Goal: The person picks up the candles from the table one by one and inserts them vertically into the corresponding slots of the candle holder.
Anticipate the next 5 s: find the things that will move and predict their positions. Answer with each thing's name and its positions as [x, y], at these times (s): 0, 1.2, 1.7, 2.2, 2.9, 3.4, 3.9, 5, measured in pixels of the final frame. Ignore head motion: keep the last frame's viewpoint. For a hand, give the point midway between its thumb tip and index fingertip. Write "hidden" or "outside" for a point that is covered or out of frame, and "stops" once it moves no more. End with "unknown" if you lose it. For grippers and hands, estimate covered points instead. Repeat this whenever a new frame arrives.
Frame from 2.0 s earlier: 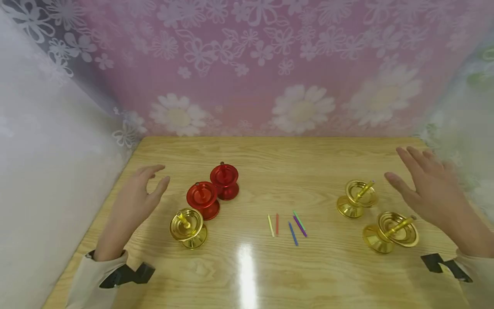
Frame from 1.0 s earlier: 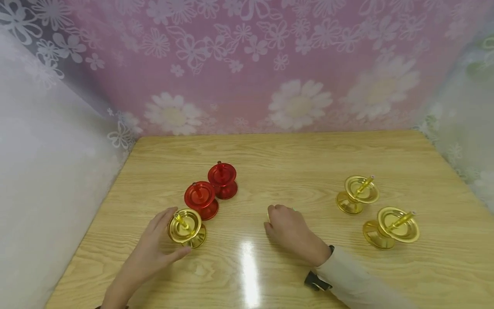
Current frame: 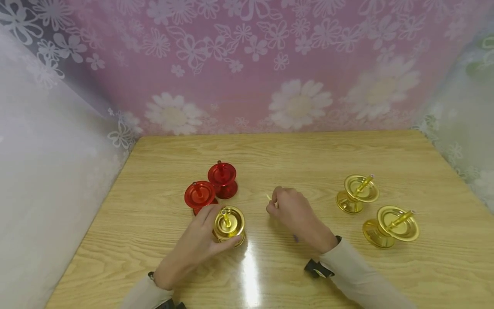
gold candle holder: [230, 226] [248, 222] stops
yellow candle: [270, 199] [246, 195] [243, 198] [243, 199] [243, 196] [243, 196] [244, 192] [240, 194]
left hand: [239, 223] [255, 208] unknown
right hand: [280, 205] [253, 197] [251, 200] [252, 202] [251, 198] stops

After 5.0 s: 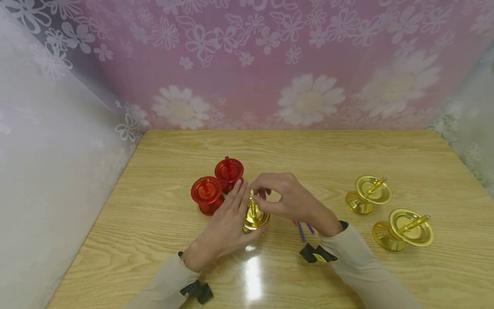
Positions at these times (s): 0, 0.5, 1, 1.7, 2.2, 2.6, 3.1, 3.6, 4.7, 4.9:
gold candle holder: [256, 217] [256, 217] [256, 217] [256, 216] [259, 212] [262, 209] [264, 206] stops
yellow candle: [252, 195] [251, 195] [251, 196] [257, 184] stops
red candle: [295, 223] [295, 223] [295, 223] [295, 223] [295, 223] [295, 223] [288, 213] [288, 213] [264, 167] [247, 170]
left hand: [263, 205] [263, 205] [263, 205] [262, 205] [264, 201] [267, 197] [270, 194] [241, 192] [219, 184] [218, 184]
right hand: [259, 195] [260, 197] [258, 199] [266, 197] [282, 199] [291, 207] [294, 213] [298, 215] [268, 171] [251, 174]

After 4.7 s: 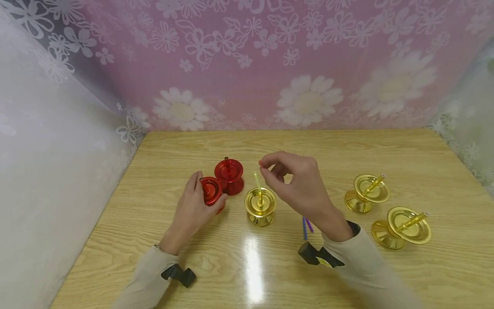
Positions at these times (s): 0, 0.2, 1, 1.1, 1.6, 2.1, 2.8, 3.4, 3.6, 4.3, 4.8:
red candle holder: [211, 193] [212, 193] [216, 205] stops
red candle: [261, 165] [244, 168] [203, 179] [203, 180] [205, 182] stops
left hand: [218, 184] [218, 184] [224, 195] stops
right hand: [266, 170] [249, 173] [209, 183] [209, 184] [210, 185] [210, 186] [211, 184] [210, 183] [210, 185] stops

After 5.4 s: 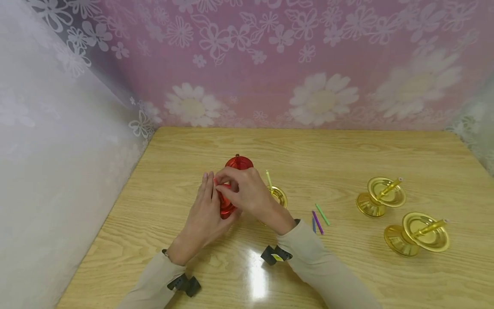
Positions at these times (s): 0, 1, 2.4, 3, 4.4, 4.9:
green candle: [323, 215] [323, 215] [323, 215] [323, 215] [320, 209] [317, 200]
left hand: [234, 194] [233, 193] [213, 172] [226, 158] [237, 158] unknown
right hand: [222, 185] [220, 183] [257, 168] [302, 166] [329, 214] [324, 201]

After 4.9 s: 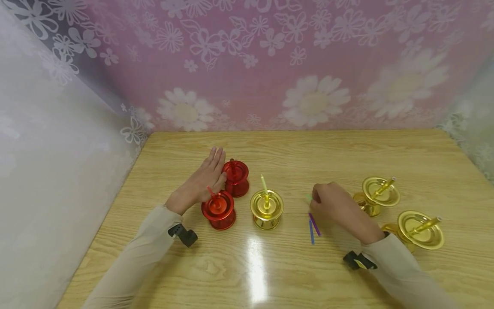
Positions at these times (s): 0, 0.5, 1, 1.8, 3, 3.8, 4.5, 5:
green candle: [312, 202] [279, 159] [252, 152] [229, 153] stops
right hand: [319, 202] [285, 163] [257, 154] [236, 153] stops

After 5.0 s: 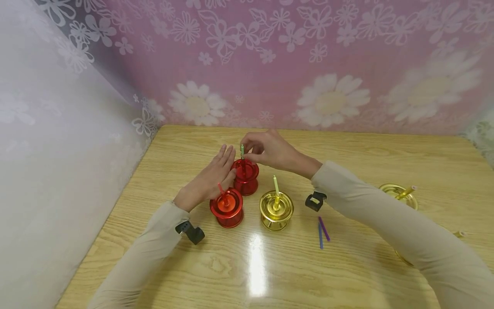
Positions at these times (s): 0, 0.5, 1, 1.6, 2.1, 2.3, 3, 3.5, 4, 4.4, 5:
right hand: [248, 154] [248, 155] [265, 153] [308, 158] [360, 156] [374, 157] [413, 169] [432, 187] [437, 206] [437, 207] [457, 199]

